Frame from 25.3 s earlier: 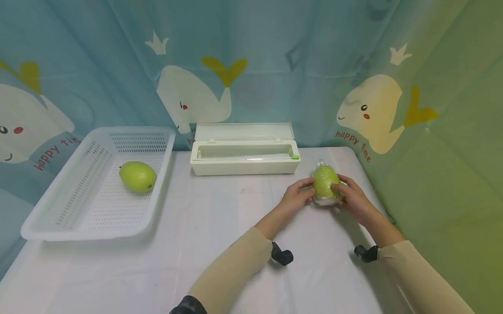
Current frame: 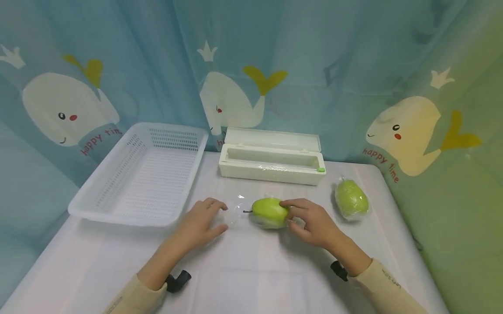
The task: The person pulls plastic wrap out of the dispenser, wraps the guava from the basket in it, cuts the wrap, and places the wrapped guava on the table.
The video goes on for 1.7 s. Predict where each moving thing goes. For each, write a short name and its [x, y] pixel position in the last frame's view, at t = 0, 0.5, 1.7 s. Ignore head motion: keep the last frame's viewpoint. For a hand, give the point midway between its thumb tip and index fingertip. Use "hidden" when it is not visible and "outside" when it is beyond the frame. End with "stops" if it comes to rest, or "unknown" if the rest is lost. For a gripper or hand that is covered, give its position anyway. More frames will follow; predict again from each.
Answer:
left hand: [229, 219] [282, 212] [281, 212]
right hand: [291, 223] [290, 221] [278, 215]

